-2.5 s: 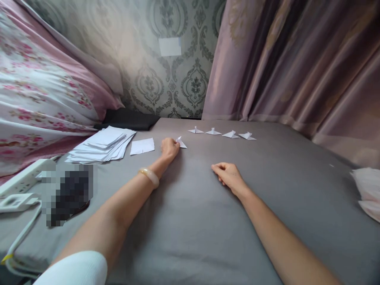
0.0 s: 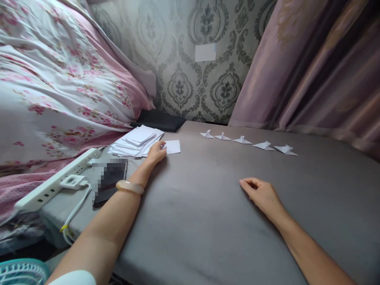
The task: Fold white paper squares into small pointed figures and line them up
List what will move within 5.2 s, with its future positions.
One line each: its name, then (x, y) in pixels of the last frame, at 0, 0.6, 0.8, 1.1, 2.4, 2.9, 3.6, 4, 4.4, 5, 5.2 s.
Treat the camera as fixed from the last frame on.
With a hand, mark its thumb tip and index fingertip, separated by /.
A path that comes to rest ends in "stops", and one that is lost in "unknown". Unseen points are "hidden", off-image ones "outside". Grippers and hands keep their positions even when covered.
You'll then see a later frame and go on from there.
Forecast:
white paper square: (172, 147) (179, 149) (186, 153) (219, 173) (227, 181) (229, 183) (229, 180) (229, 180) (231, 182) (231, 175) (234, 178)
left hand: (164, 150)/(166, 143) (177, 154)/(179, 153) (185, 159)/(188, 158) (214, 180)/(216, 180) (208, 181)/(219, 176) (211, 185)/(219, 184) (221, 179)/(212, 183) (219, 180)/(221, 174) (231, 189)/(228, 185) (226, 173)/(222, 172) (228, 177)/(223, 172)
right hand: (241, 181)/(240, 185) (241, 181)/(239, 186) (241, 181)/(239, 185) (242, 184)/(243, 171) (244, 194)/(234, 183) (243, 193)/(236, 189) (238, 184)/(244, 193) (241, 185)/(246, 192) (246, 184)/(245, 186) (239, 188)/(233, 174) (240, 186)/(231, 183)

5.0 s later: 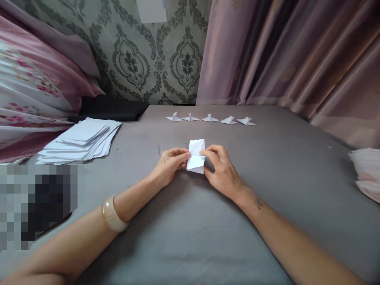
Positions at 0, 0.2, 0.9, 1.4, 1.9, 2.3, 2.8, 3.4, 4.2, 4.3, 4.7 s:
white paper square: (197, 156) (200, 158) (204, 157) (201, 158) (202, 162) (198, 163) stops
left hand: (193, 154)/(190, 155) (195, 158)/(191, 154) (201, 164)/(202, 157) (197, 157)/(196, 155) (199, 162)/(196, 151) (189, 171)/(197, 162) (191, 166)/(194, 166) (193, 162)/(190, 164) (189, 168)/(196, 169) (189, 170)/(196, 169) (182, 167)/(188, 171)
right hand: (207, 166)/(200, 154) (208, 164)/(199, 163) (205, 160)/(206, 165) (201, 162)/(206, 151) (207, 158)/(210, 154) (210, 172)/(201, 163) (206, 168)/(202, 168) (203, 162)/(206, 168) (207, 162)/(208, 165) (204, 162)/(208, 163) (207, 165)/(206, 161)

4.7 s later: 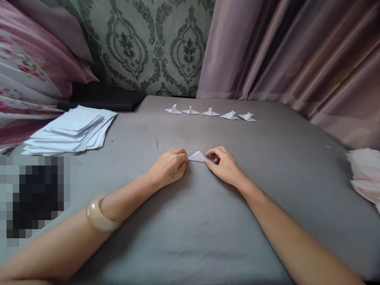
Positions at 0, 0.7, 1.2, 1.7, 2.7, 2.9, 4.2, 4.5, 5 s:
left hand: (182, 161)/(188, 166) (196, 165)/(196, 158) (196, 166)/(196, 159) (196, 166)/(197, 159) (199, 157)/(203, 148) (191, 146)/(198, 149) (184, 155)/(184, 140) (199, 173)/(194, 165) (197, 162)/(193, 164)
right hand: (207, 161)/(207, 157) (208, 165)/(207, 160) (210, 164)/(206, 162) (210, 164)/(204, 163) (208, 153)/(199, 153) (203, 167)/(197, 153) (208, 167)/(205, 169) (208, 166)/(207, 168) (209, 163)/(208, 168)

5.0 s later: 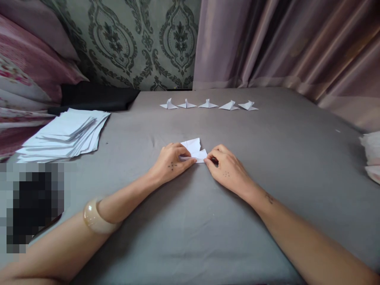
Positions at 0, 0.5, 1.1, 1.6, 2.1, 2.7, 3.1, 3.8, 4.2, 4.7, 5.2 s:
left hand: (196, 159)/(191, 161) (196, 158)/(191, 159) (197, 158)/(191, 158) (178, 158)/(186, 158) (194, 158)/(193, 154) (188, 165)/(203, 164) (188, 166)/(209, 164) (189, 154)/(193, 136) (188, 159)/(191, 162) (194, 157)/(190, 160) (194, 155)/(192, 154)
right hand: (208, 159)/(208, 164) (208, 160)/(209, 164) (212, 154)/(208, 153) (208, 162)/(198, 164) (206, 164)/(200, 166) (209, 159)/(213, 166) (213, 162)/(213, 166) (207, 155)/(207, 156) (211, 157)/(207, 161) (209, 157)/(208, 160) (210, 159)/(201, 164)

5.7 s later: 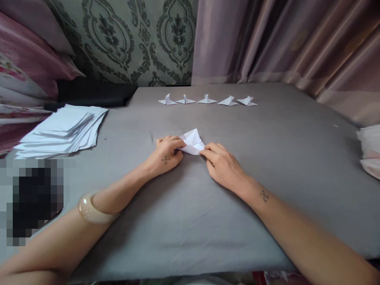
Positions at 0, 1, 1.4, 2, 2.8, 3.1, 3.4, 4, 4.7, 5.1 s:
white paper square: (192, 142) (195, 142) (196, 142) (195, 137) (194, 144) (196, 142) (196, 142) (195, 142) (198, 142) (199, 142)
left hand: (179, 152)/(185, 152) (191, 157)/(199, 155) (189, 159)/(203, 155) (188, 146)/(188, 131) (193, 152)/(190, 156) (193, 148)/(192, 149) (195, 150)/(192, 151) (186, 152)/(193, 140) (192, 147)/(190, 131) (197, 149)/(195, 143)
right hand: (210, 157)/(199, 158) (207, 150)/(209, 157) (208, 152)/(212, 157) (207, 148)/(206, 149) (208, 153)/(206, 157) (209, 152)/(210, 156) (208, 152)/(210, 156) (212, 155)/(204, 160) (213, 157)/(201, 158) (210, 157)/(199, 155)

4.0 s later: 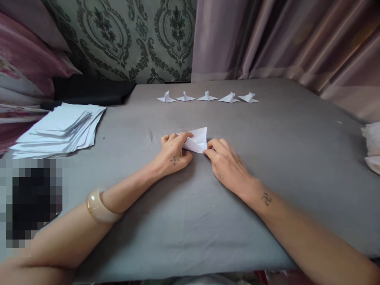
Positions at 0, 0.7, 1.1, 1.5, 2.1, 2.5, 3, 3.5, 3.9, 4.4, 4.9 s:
white paper square: (195, 140) (198, 140) (200, 140) (201, 139) (202, 140) (197, 129) (195, 141) (194, 139) (193, 141) stops
left hand: (187, 151)/(194, 138) (192, 145)/(191, 129) (197, 147)/(196, 141) (198, 153)/(203, 153) (192, 156)/(210, 154) (189, 141)/(182, 122) (196, 157)/(192, 156) (194, 149)/(196, 146) (194, 153)/(187, 155) (187, 161)/(186, 155) (183, 154)/(186, 157)
right hand: (213, 154)/(204, 158) (214, 156)/(202, 157) (211, 156)/(200, 154) (208, 152)/(211, 160) (215, 154)/(214, 155) (213, 145)/(211, 146) (210, 153)/(209, 154) (208, 150)/(206, 151) (208, 155)/(199, 156) (200, 151)/(201, 155) (200, 152)/(202, 156)

